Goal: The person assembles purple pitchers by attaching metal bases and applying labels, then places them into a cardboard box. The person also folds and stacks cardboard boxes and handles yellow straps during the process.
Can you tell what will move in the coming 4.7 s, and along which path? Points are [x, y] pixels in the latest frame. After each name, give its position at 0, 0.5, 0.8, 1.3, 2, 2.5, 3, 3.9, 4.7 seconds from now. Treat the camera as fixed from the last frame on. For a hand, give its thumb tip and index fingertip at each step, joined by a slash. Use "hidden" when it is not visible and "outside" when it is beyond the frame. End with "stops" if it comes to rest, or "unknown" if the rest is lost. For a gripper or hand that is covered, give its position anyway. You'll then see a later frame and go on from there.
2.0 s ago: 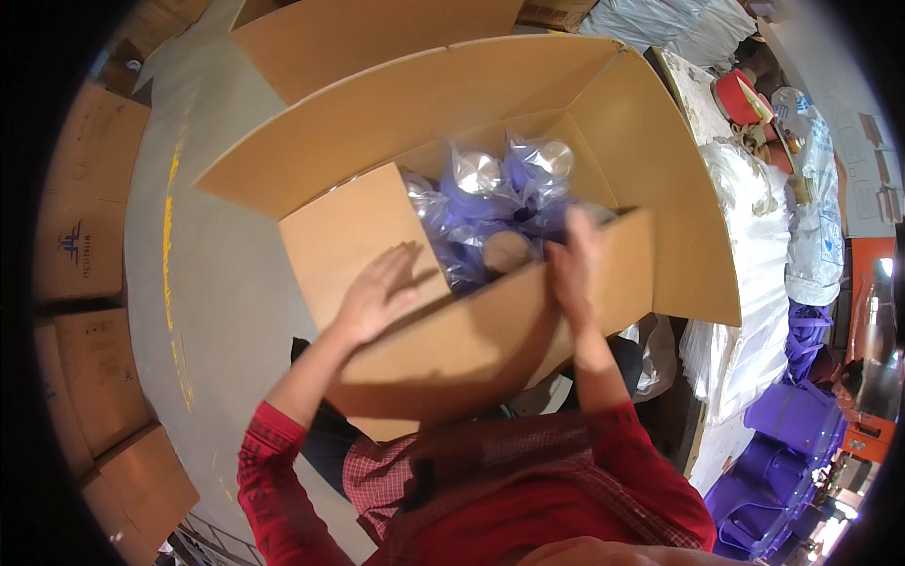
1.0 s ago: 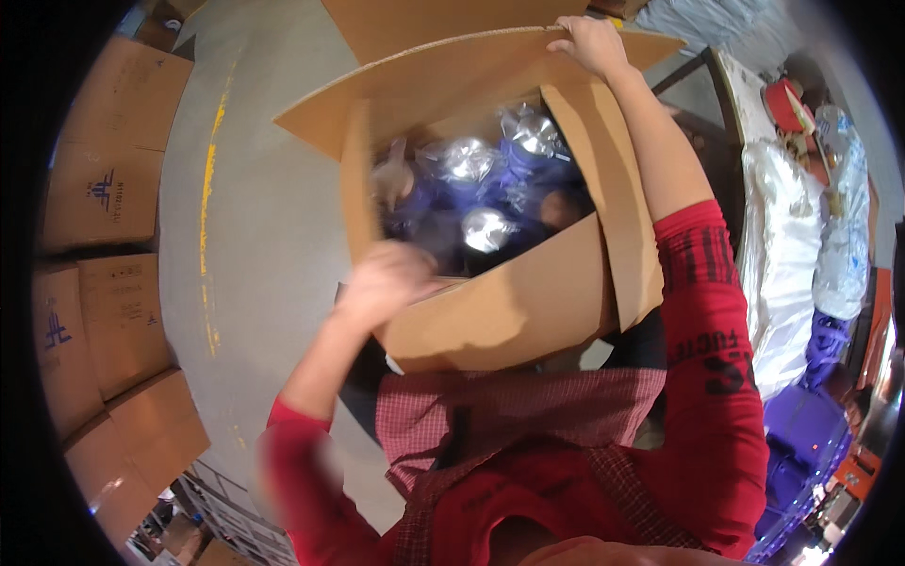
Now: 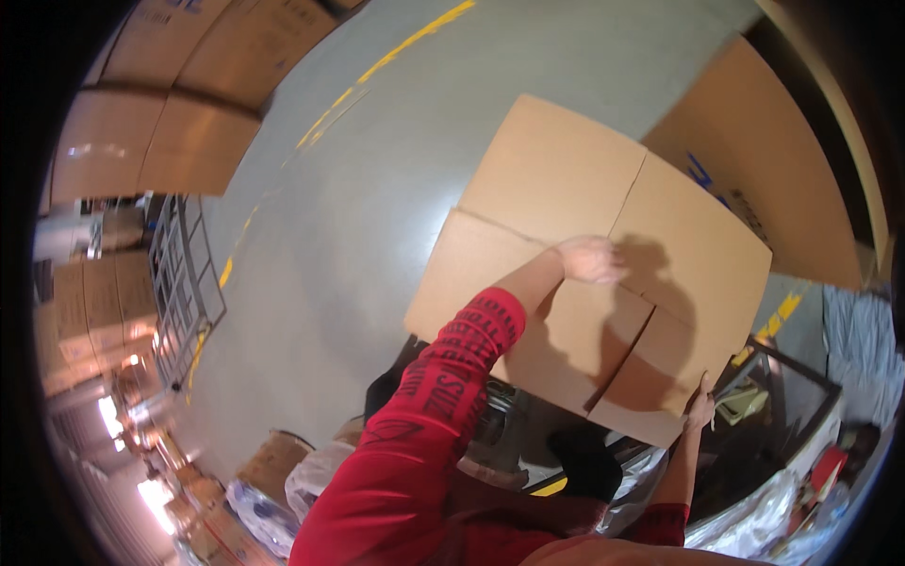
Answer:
packed cardboard box: [594, 269] [383, 208] [311, 267] [295, 288] [192, 339] [217, 356] [157, 397] [81, 398] hidden
left hand: [611, 283]/[611, 274] [370, 205]/[364, 207] [296, 295]/[289, 286] [370, 351]/[402, 339] [215, 437]/[222, 438] [216, 462]/[222, 459] [159, 489]/[163, 485] unknown
right hand: [705, 373]/[702, 389] [534, 203]/[555, 207] [435, 239]/[450, 229] [288, 158]/[308, 149] [168, 251]/[178, 259] [229, 230]/[243, 222] [175, 280]/[186, 270] [106, 338]/[113, 333] unknown

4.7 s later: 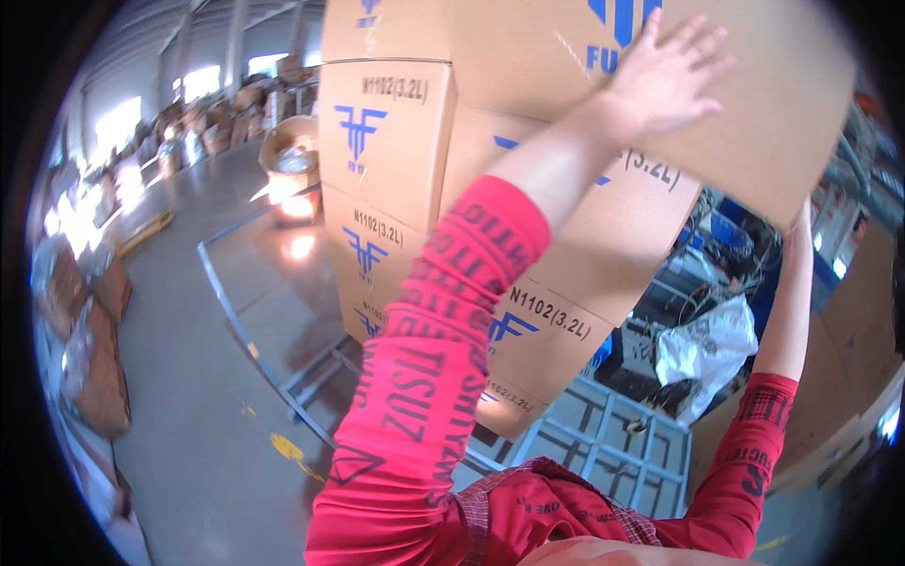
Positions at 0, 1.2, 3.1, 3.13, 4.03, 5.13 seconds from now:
packed cardboard box: [665, 85] [568, 169] hidden hidden hidden hidden
left hand: [718, 108]/[733, 60] [508, 91]/[500, 53] outside outside unknown
right hand: [804, 165]/[785, 158] [717, 149]/[729, 153] unknown

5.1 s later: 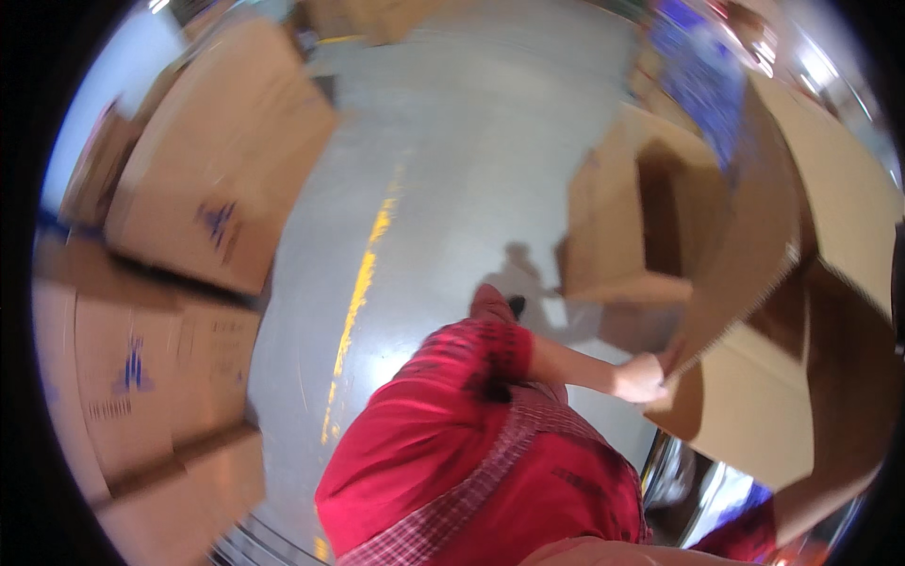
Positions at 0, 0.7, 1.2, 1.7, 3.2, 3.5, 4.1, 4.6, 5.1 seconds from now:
empty open cardboard box: [785, 311] [666, 471] [694, 416] [703, 460] [711, 532] stops
purple pitcher: hidden hidden outside outside outside outside [671, 544] [670, 539] [680, 556]
left hand: [660, 388]/[674, 338] [514, 494]/[509, 496] [541, 453]/[555, 436] [637, 448]/[646, 443] [703, 447]/[705, 439] [734, 482]/[738, 474] [713, 529]/[703, 528] [720, 523]/[717, 517] [685, 538]/[688, 538]
right hand: [884, 360]/[879, 350] [772, 361]/[758, 364] [575, 523]/[576, 520] outside outside outside outside outside outside

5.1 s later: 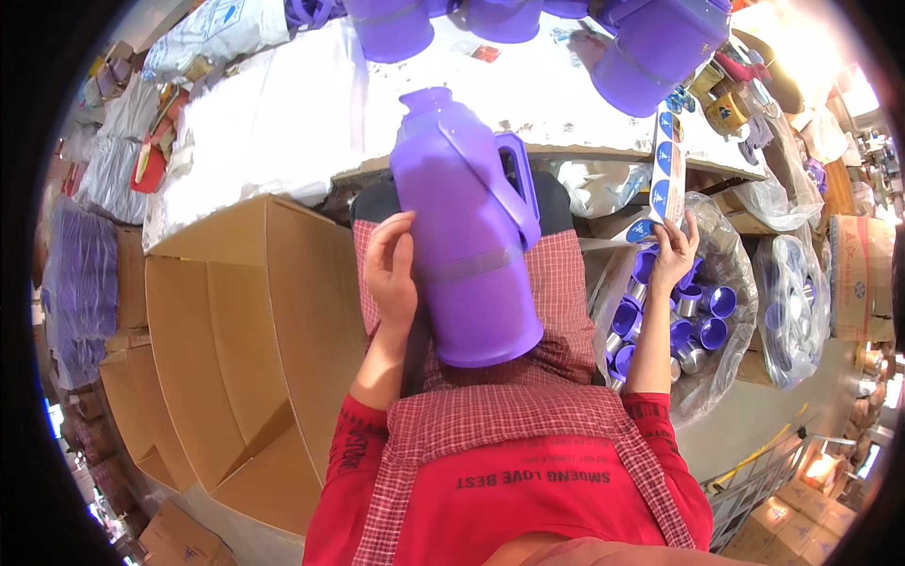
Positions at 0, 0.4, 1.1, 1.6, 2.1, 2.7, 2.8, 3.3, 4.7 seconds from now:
purple pitcher: [464, 226] [458, 235] [456, 231] [463, 229] [419, 233] [435, 259] [440, 254] [475, 232] [470, 239]
steel cup cap with purple rim: hidden hidden hidden hidden hidden hidden [678, 341] [470, 86] [447, 116]
oval sticker label: [648, 231] [575, 329] [480, 313] [477, 312] [395, 301] hidden hidden hidden hidden
left hand: [405, 235]/[407, 220] [437, 329]/[431, 293] [454, 322]/[422, 279] [431, 303]/[403, 275] [403, 84]/[398, 85] [387, 112]/[392, 110] [394, 107]/[401, 106] [411, 89]/[418, 76] [332, 80]/[336, 84]
right hand: [658, 228]/[664, 222] [604, 335]/[624, 318] [507, 306]/[532, 264] [514, 297]/[547, 258] [604, 377]/[614, 374] [653, 384]/[654, 386] [666, 354]/[669, 355] [510, 97]/[505, 50] [468, 45]/[461, 60]

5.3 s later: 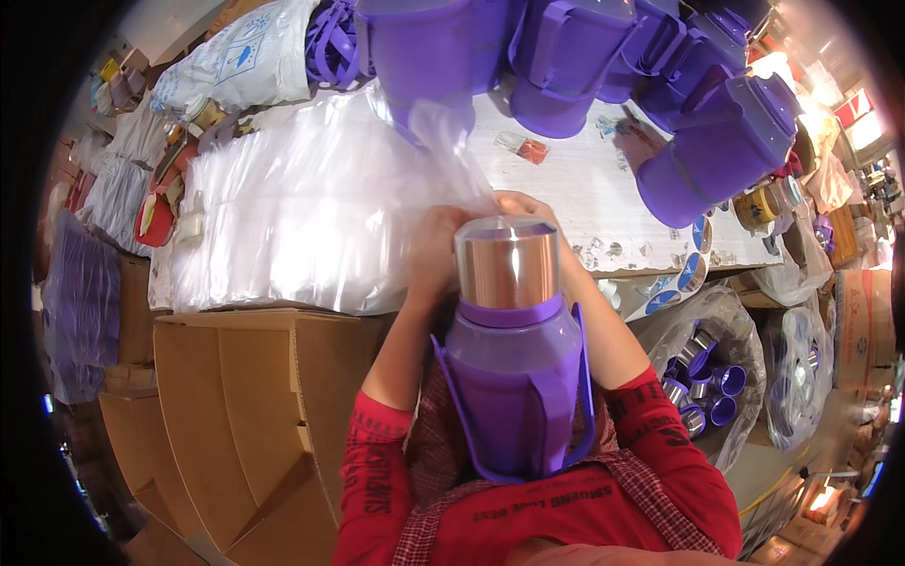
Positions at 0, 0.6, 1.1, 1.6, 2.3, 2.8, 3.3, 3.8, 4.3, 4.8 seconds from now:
purple pitcher: [513, 385] [513, 385] [505, 395] [214, 426] hidden hidden hidden hidden hidden hidden
purple pitcher: [566, 64] [566, 64] [566, 64] [566, 64] [564, 53] [496, 369] [499, 361] [495, 356] [505, 356] [510, 359]
steel cup cap with purple rim: [508, 269] [508, 269] [488, 247] [237, 553] [369, 337] hidden hidden hidden hidden hidden
oval sticker label: hidden hidden hidden hidden hidden [694, 331] [669, 304] [680, 305] [690, 285] [689, 287]
clear plastic bag: [431, 177] [516, 336] [504, 385] [211, 418] [371, 336] hidden hidden hidden hidden hidden
strip of oval stickers: [686, 276] [686, 276] [686, 276] [686, 276] [686, 276] [686, 276] [683, 260] [690, 266] [699, 246] [681, 272]
left hand: [448, 212]/[457, 214] [434, 426]/[442, 423] [471, 316]/[464, 258] [257, 478]/[251, 465] [369, 362]/[369, 362] [379, 279]/[381, 216] [461, 219]/[450, 202] [440, 226]/[421, 201] [383, 313]/[388, 294] [436, 347]/[432, 323]
right hand: [498, 202]/[490, 209] [604, 399]/[603, 396] [544, 487]/[533, 463] [498, 237]/[487, 175] [544, 51]/[552, 44] [556, 329]/[537, 324] [664, 292]/[671, 284] [679, 287]/[686, 276] [691, 270]/[695, 264] [692, 274]/[696, 268]

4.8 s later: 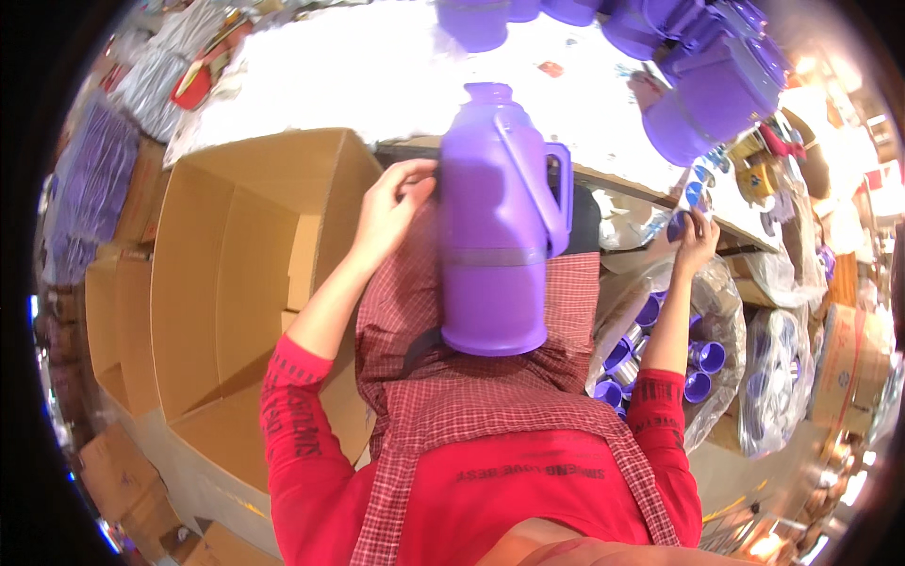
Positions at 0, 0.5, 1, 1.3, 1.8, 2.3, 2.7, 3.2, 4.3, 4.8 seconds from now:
purple pitcher: [495, 219] [500, 223] [495, 220] [497, 220] [500, 217] [428, 221] [479, 232] [505, 216] [532, 221] [498, 252]
steel cup cap with purple rim: hidden hidden hidden hidden hidden [617, 364] [670, 307] [520, 99] [542, 109] [518, 142]
oval sticker label: [680, 226] [534, 348] [493, 299] [490, 296] [496, 288] hidden hidden hidden hidden hidden
clear plastic bag: hidden hidden hidden hidden hidden hidden hidden hidden [413, 80] [496, 76]
left hand: [429, 182]/[431, 164] [479, 322]/[491, 262] [470, 299]/[458, 255] [468, 302]/[454, 256] [432, 219]/[420, 187] [419, 65]/[437, 78] [454, 83]/[467, 93] [478, 72]/[488, 65] [415, 65]/[417, 68] [460, 79]/[475, 85]
right hand: [686, 220]/[690, 214] [568, 342]/[595, 314] [530, 297]/[552, 277] [527, 294]/[550, 274] [499, 347]/[511, 287] [599, 350]/[611, 349] [680, 318]/[684, 301] [569, 97]/[546, 63] [592, 82]/[529, 68] [583, 112]/[575, 107]

